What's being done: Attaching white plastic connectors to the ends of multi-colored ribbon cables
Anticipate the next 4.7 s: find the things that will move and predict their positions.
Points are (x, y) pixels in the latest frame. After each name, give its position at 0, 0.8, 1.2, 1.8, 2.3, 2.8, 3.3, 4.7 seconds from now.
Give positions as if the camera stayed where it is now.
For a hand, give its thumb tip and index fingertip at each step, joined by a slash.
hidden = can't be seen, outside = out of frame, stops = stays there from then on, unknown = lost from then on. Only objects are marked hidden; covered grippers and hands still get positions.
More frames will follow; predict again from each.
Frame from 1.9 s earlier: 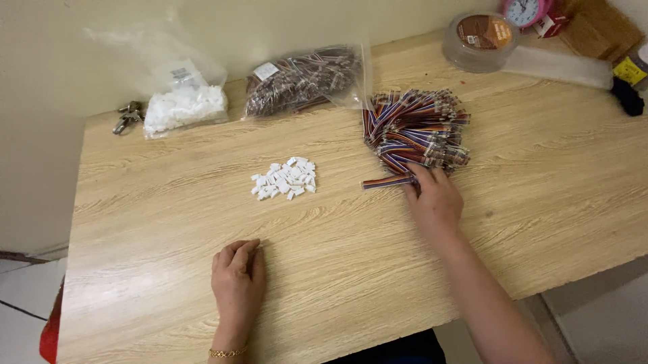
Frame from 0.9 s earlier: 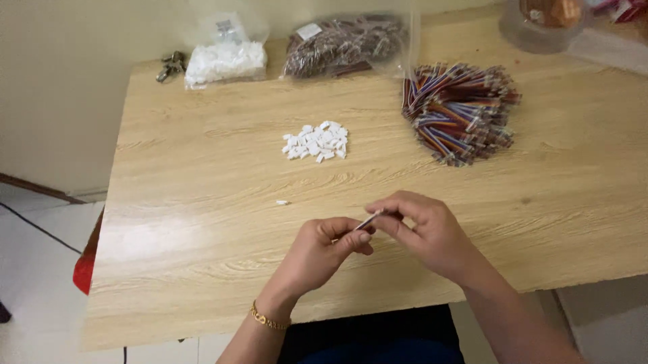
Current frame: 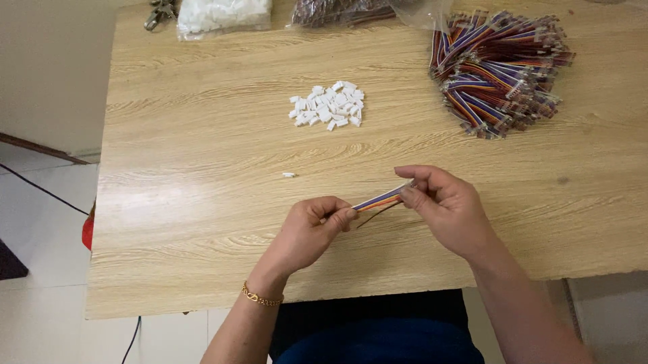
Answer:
multi-colored ribbon cable: (381, 200) (353, 211) (352, 192) (354, 192) (361, 197) (360, 198) (356, 201) (360, 204)
small white plastic connector: (290, 175) (290, 175) (306, 184) (331, 199) (339, 193) (336, 196) (327, 198) (339, 201)
left hand: (352, 212)/(354, 221) (343, 212)/(342, 215) (296, 174)/(294, 162) (327, 189)/(331, 181) (335, 201)/(339, 186) (336, 205)/(339, 186) (317, 192)/(327, 182) (332, 198)/(339, 187)
right hand: (403, 192)/(399, 172) (354, 208)/(362, 212) (352, 192)/(352, 197) (353, 194)/(354, 200) (357, 195)/(357, 204) (355, 200)/(356, 208) (356, 205)/(361, 213) (357, 208)/(365, 216)

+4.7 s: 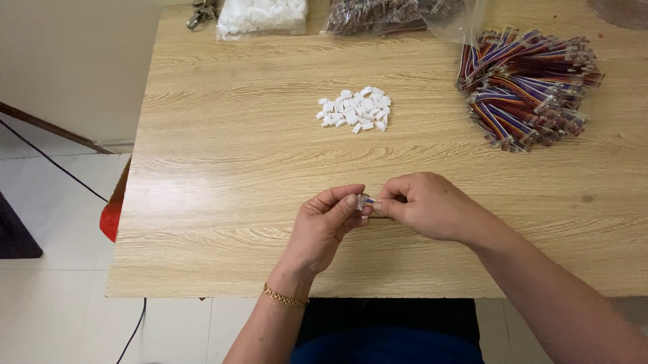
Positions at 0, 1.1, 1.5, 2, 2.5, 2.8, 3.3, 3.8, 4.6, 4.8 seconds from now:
left hand: (355, 197)/(361, 188) (354, 198)/(361, 188) (356, 201)/(361, 192) (356, 202)/(360, 194) (357, 198)/(361, 191) (360, 203)/(364, 193) (362, 205)/(364, 194) (364, 204)/(365, 194) (367, 206)/(369, 200) (369, 205)/(372, 199)

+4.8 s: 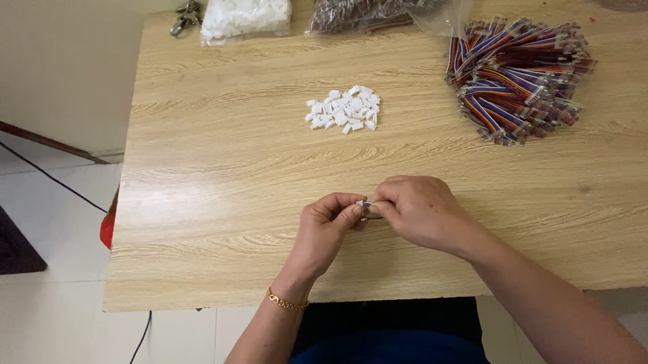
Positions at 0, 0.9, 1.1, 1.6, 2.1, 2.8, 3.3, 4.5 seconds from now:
multi-colored ribbon cable: (379, 206) (372, 203) (372, 204) (372, 184) (369, 182) (369, 182) (369, 179) (370, 187)
small white plastic connector: (360, 205) (353, 200) (355, 201) (345, 183) (348, 176) (349, 177) (350, 171) (348, 186)
left hand: (361, 207)/(365, 201) (353, 202)/(355, 195) (357, 203)/(359, 196) (345, 179)/(349, 176) (330, 175)/(346, 176) (344, 186)/(348, 190) (343, 185)/(347, 188) (342, 184)/(349, 177)
right hand: (380, 202)/(391, 214) (369, 197)/(380, 207) (371, 197)/(377, 210) (366, 186)/(359, 181) (371, 185)/(365, 182) (370, 187)/(365, 182) (369, 184)/(364, 179) (363, 193)/(376, 198)

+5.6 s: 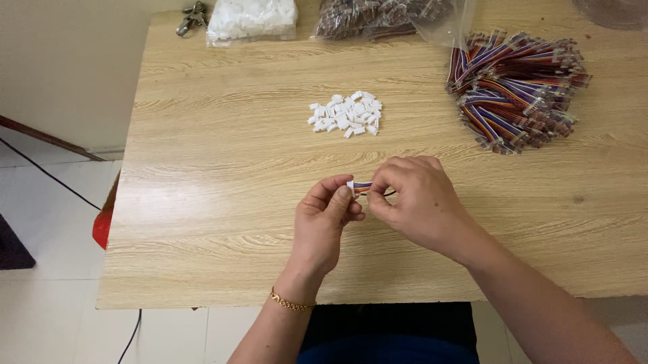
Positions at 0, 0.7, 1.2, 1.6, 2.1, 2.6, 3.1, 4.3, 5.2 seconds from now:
multi-colored ribbon cable: (375, 189) (377, 190) (379, 190) (380, 192) (381, 191) (381, 192) (383, 193) (378, 184) (389, 156)
small white plastic connector: (350, 189) (354, 190) (355, 189) (357, 191) (357, 192) (358, 192) (360, 193) (358, 184) (369, 157)
left hand: (346, 187)/(351, 179) (348, 188)/(353, 182) (347, 188)/(355, 183) (352, 187)/(357, 181) (353, 187)/(358, 183) (353, 190)/(358, 182) (357, 192)/(360, 185) (356, 186)/(358, 176) (369, 160)/(369, 149)
right hand: (371, 194)/(379, 201) (375, 195)/(382, 202) (374, 195)/(384, 201) (376, 197)/(385, 203) (377, 197)/(388, 201) (376, 201)/(387, 204) (378, 200)/(390, 206) (376, 187)/(381, 195) (384, 162)/(392, 166)

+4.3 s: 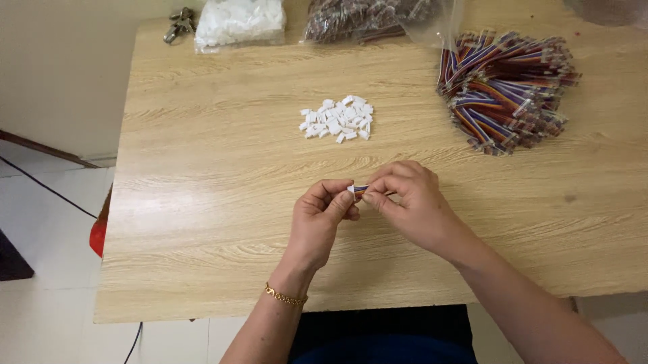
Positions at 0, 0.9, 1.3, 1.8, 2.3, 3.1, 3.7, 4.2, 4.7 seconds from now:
multi-colored ribbon cable: (371, 191) (380, 165) (383, 148) (371, 151) (363, 159) (348, 169) (264, 155) stops
small white plastic connector: (351, 191) (360, 165) (360, 146) (348, 152) (342, 161) (331, 166) (239, 166) stops
pile of ribbon cables: (505, 91) (505, 91) (505, 91) (505, 91) (505, 91) (505, 91) (499, 88) (485, 101) (466, 117)
left hand: (349, 193)/(351, 183) (360, 168)/(361, 157) (359, 150)/(359, 140) (345, 152)/(348, 144) (340, 165)/(342, 156) (328, 170)/(331, 163) (231, 157)/(215, 143) (399, 74)/(407, 56) (412, 47)/(415, 35)
right hand: (369, 195)/(373, 203) (375, 170)/(384, 174) (374, 151)/(383, 158) (362, 153)/(372, 161) (354, 164)/(362, 168) (343, 173)/(346, 172) (465, 35)/(483, 32) (461, 51)/(469, 52) (439, 78)/(447, 72)

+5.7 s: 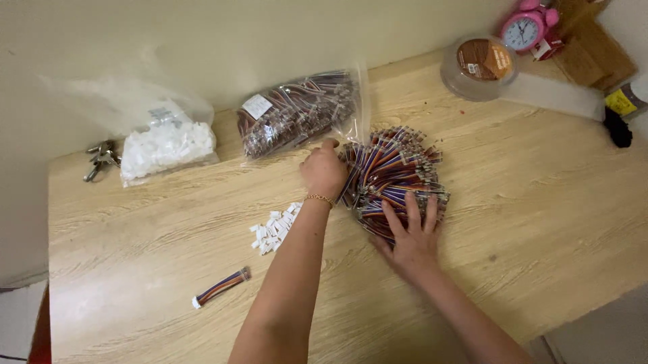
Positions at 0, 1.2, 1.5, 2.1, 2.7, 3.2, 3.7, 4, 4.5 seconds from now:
pile of ribbon cables: (395, 184) (374, 178) stops
multi-colored ribbon cable: hidden (340, 272) (345, 277) (343, 279) (344, 284) (344, 284) (347, 283) (347, 286) (331, 298)
left hand: (343, 158)/(336, 150) (339, 279)/(334, 264) (334, 292)/(337, 290) (330, 293)/(335, 295) (335, 294)/(339, 298) (328, 295)/(333, 301) (331, 297)/(335, 304) (321, 302)/(325, 305) (323, 300)/(320, 299)
right hand: (376, 236)/(381, 204) (338, 264)/(344, 271) (349, 259)/(354, 271) (349, 260)/(352, 267) (348, 269)/(349, 270) (355, 269)/(353, 267) (362, 268)/(355, 260) (369, 270)/(364, 257) (331, 292)/(332, 295)

